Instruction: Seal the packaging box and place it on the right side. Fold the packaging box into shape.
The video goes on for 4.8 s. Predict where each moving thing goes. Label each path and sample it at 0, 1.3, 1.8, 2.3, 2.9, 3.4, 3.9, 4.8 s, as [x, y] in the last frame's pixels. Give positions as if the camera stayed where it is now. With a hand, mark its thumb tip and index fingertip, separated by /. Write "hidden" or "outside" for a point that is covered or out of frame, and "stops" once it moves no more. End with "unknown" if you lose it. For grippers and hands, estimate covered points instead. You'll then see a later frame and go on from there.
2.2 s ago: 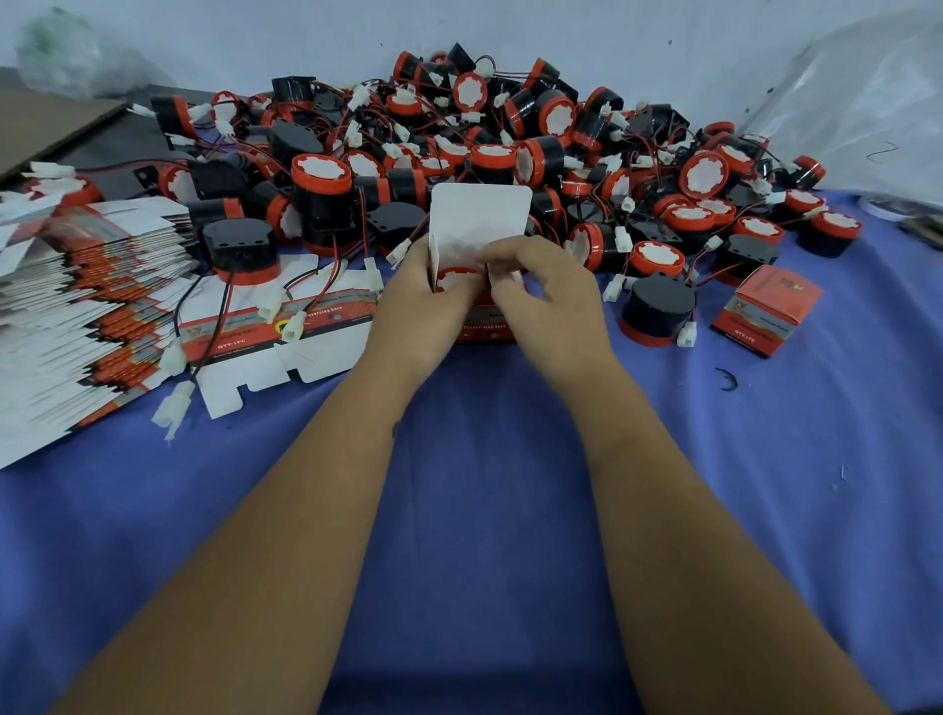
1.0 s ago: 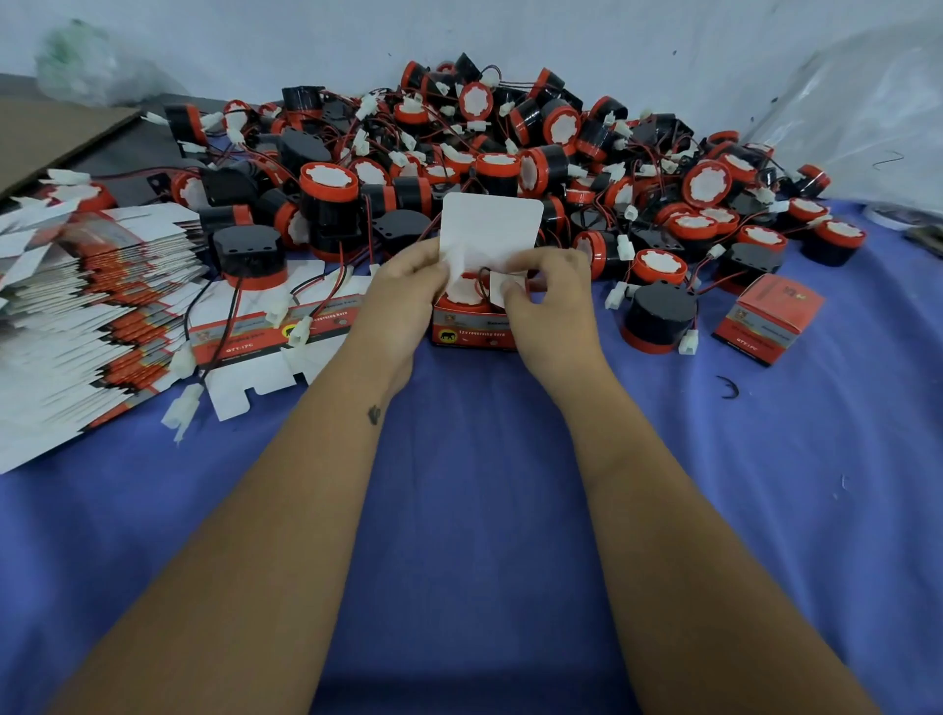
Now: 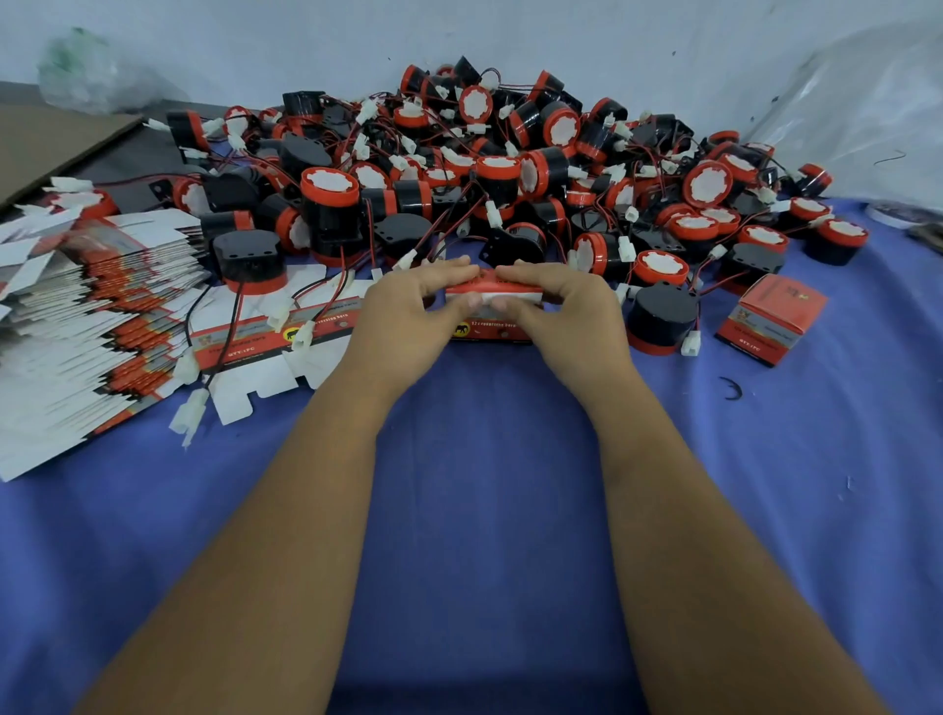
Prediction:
red packaging box: [489, 307] [523, 267] [640, 298] [781, 336] stops
red packaging box: [771, 318] [771, 318] [804, 317] [857, 315] stops
red packaging box with white flaps: [286, 335] [286, 335] [286, 335] [286, 335] [286, 335] [286, 335] [299, 306] [310, 298]
black and red headlamp: [249, 261] [249, 261] [249, 261] [249, 261] [249, 261] [249, 261] [228, 235] [232, 243]
left hand: [475, 295]/[477, 259] [475, 288]/[490, 236] [484, 317]/[508, 315] [445, 293]/[481, 280] [369, 259]/[403, 244] [371, 266]/[401, 280] [314, 260]/[310, 230] [286, 191]/[320, 195]
right hand: [495, 295]/[499, 263] [518, 288]/[551, 250] unknown

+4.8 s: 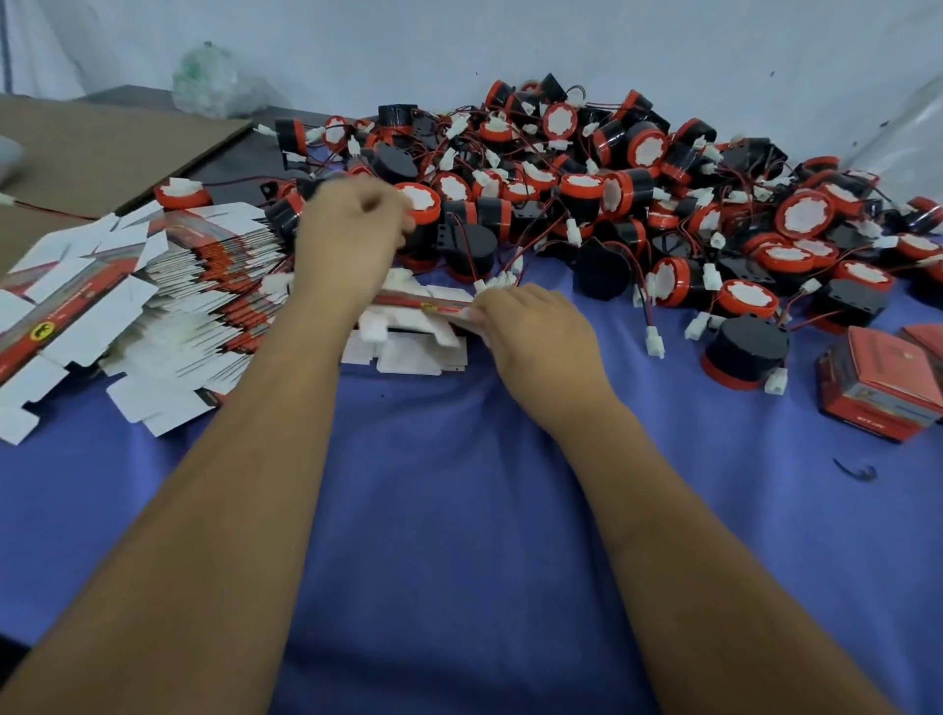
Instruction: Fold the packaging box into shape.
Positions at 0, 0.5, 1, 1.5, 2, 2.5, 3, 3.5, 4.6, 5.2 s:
red packaging box with white flaps: [417, 307] [559, 258] [543, 254] [614, 255] [589, 266] [640, 258] [588, 271] [576, 283] [576, 298] [579, 302]
left hand: [391, 203]/[421, 208] [577, 216]/[587, 134] [523, 229]/[516, 166] [559, 244]/[580, 238] [521, 246]/[558, 240] [576, 269]/[572, 183] [561, 241]/[514, 182] [541, 250]/[550, 207] [532, 260]/[557, 227] [535, 263]/[556, 229]
right hand: [486, 312]/[482, 312] [624, 247]/[618, 256] [583, 267]/[581, 298] [662, 245]/[641, 231] [635, 249]/[617, 245] [649, 246]/[665, 213] [598, 263]/[637, 220] [584, 252]/[595, 231] [628, 251]/[612, 242] [590, 278]/[606, 225]

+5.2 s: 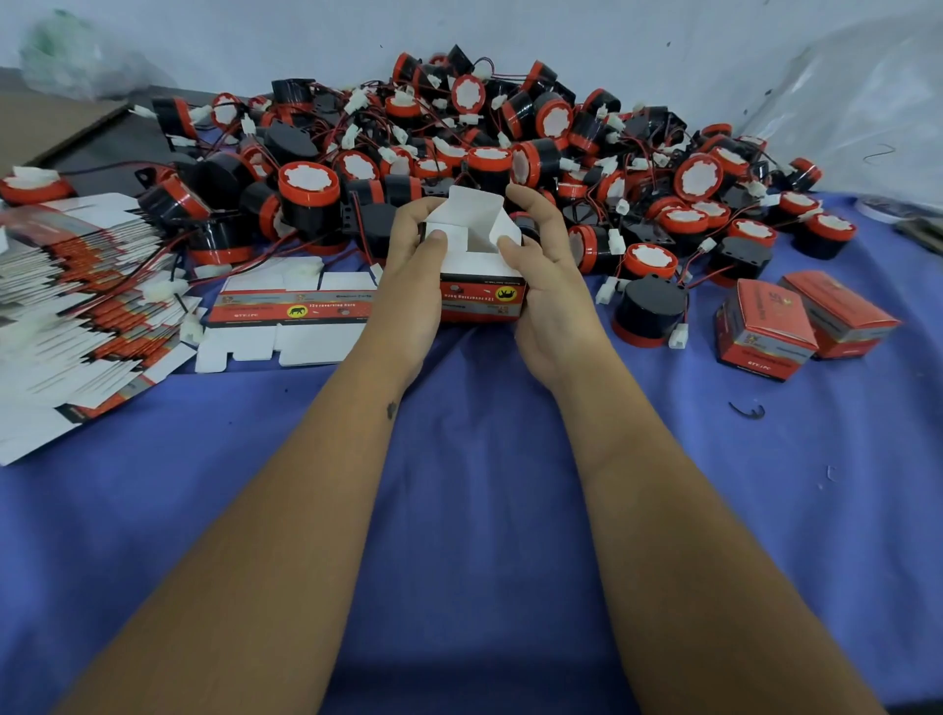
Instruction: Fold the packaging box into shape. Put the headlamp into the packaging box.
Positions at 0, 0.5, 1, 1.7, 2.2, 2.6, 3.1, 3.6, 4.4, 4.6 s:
red packaging box with white flaps: [477, 273] [478, 277] [476, 273] [474, 274] [480, 258] [481, 251] [498, 291] [435, 214] [413, 215] [403, 216]
left hand: [438, 237]/[454, 200] [461, 246]/[463, 240] [459, 261]/[463, 204] [456, 268]/[464, 220] [439, 227]/[468, 226] [414, 201]/[451, 178] [507, 251]/[483, 238] [455, 217]/[443, 212] [442, 223]/[383, 225] [431, 220]/[377, 225]
right hand: [494, 249]/[503, 193] [489, 255]/[478, 242] [492, 268]/[497, 227] [490, 269]/[481, 241] [547, 228]/[508, 230] [530, 230]/[521, 210] [535, 271]/[538, 225] [583, 244]/[576, 230] [487, 256]/[527, 203] [489, 266]/[514, 236]

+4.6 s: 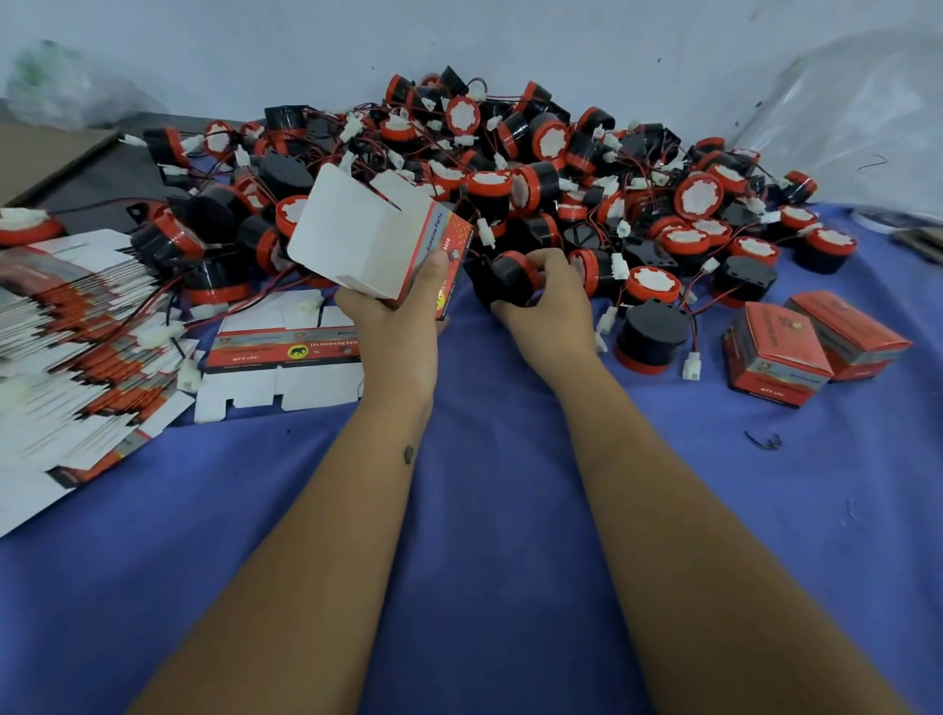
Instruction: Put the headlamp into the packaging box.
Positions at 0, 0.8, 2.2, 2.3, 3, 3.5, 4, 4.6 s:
red packaging box with white flaps: [405, 251] [392, 248] [474, 302] [477, 311] [482, 336] [488, 342] stops
black and red headlamp: [505, 280] [490, 291] [468, 315] [465, 312] [461, 319] stops
left hand: [435, 255]/[379, 260] [406, 251]/[394, 259] [486, 321]/[447, 283] [503, 327]/[458, 278] [480, 299]/[454, 280] [477, 308]/[481, 278] stops
right hand: [493, 296]/[517, 264] [476, 313]/[499, 272] [471, 306]/[470, 314] [506, 290]/[504, 321] [529, 273]/[516, 258] [505, 291]/[496, 271] [538, 264]/[515, 237] [506, 293]/[510, 252]

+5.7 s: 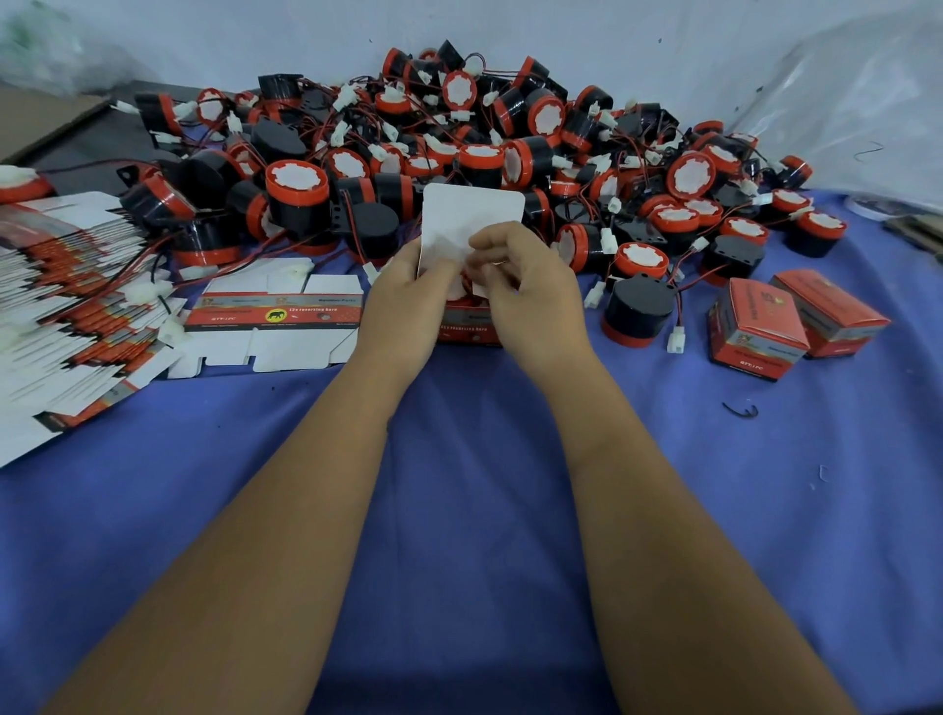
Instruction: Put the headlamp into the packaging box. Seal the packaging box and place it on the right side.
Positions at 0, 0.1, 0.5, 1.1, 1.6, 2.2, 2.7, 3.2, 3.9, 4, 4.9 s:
red packaging box with white flaps: [467, 307] [467, 307] [464, 308] [463, 311] [475, 300] [471, 299] [473, 293] [474, 290] [484, 283] [490, 289] [847, 352]
left hand: [456, 257]/[466, 242] [461, 268]/[462, 243] [452, 251]/[470, 248] [417, 278]/[444, 259] [469, 286]/[475, 247] [456, 275]/[472, 245] [450, 274]/[458, 248] [441, 296]/[454, 271] [445, 304]/[455, 283] [439, 301]/[458, 285] [641, 352]/[687, 341]
right hand: [493, 272]/[473, 250] [487, 281]/[473, 248] [485, 275]/[495, 238] [498, 297]/[468, 280] [483, 293]/[478, 259] [484, 285]/[486, 260] [493, 280]/[490, 270] [497, 278]/[499, 280] [480, 313]/[503, 290] [465, 314]/[502, 282] [692, 310]/[680, 343]

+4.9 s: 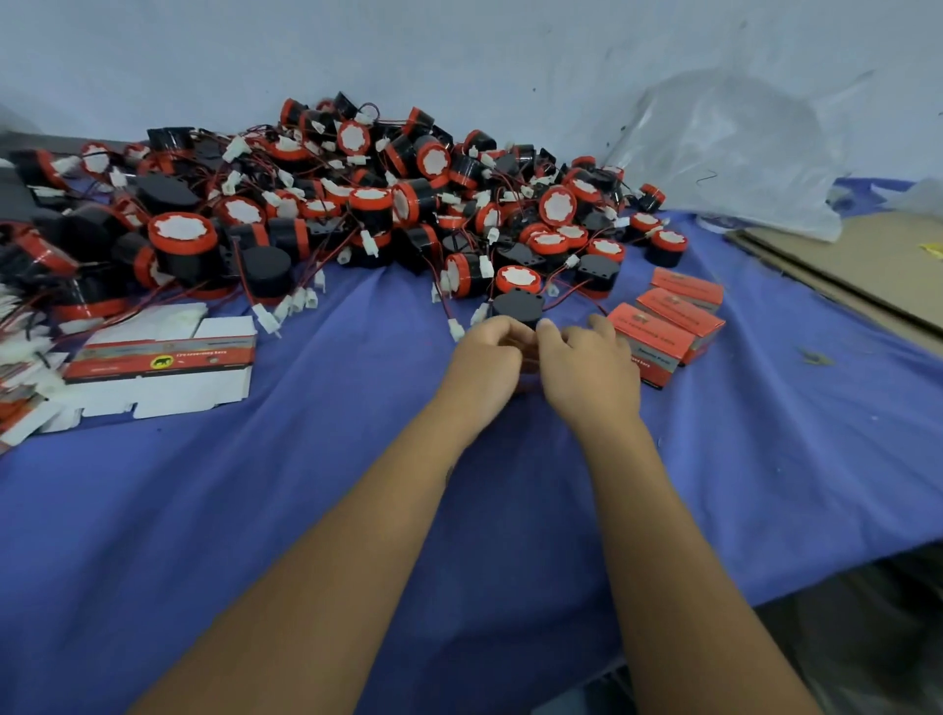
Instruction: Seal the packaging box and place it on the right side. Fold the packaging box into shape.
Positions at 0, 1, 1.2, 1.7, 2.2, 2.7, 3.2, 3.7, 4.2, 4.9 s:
red packaging box with white flaps: [645, 345] [616, 349] stops
red packaging box with white flaps: [159, 361] [161, 366] [164, 368] [233, 343] [331, 285] [311, 274] [334, 272] [361, 283] [322, 261] [368, 290]
left hand: [510, 361]/[543, 348] [119, 302]/[128, 276] [144, 300]/[157, 274] [144, 298]/[164, 273] [266, 256]/[292, 220] [314, 259]/[270, 227] [322, 278]/[307, 221] [376, 309]/[325, 195] [296, 233]/[265, 217] [327, 276]/[329, 250]
right hand: [547, 322]/[548, 350] [212, 415]/[186, 360] [229, 383]/[226, 392] [249, 371]/[250, 380] [339, 283]/[333, 283] [363, 288]/[352, 299] [389, 270]/[369, 275] [388, 261]/[369, 260] [385, 257]/[379, 231] [381, 280]/[376, 250]

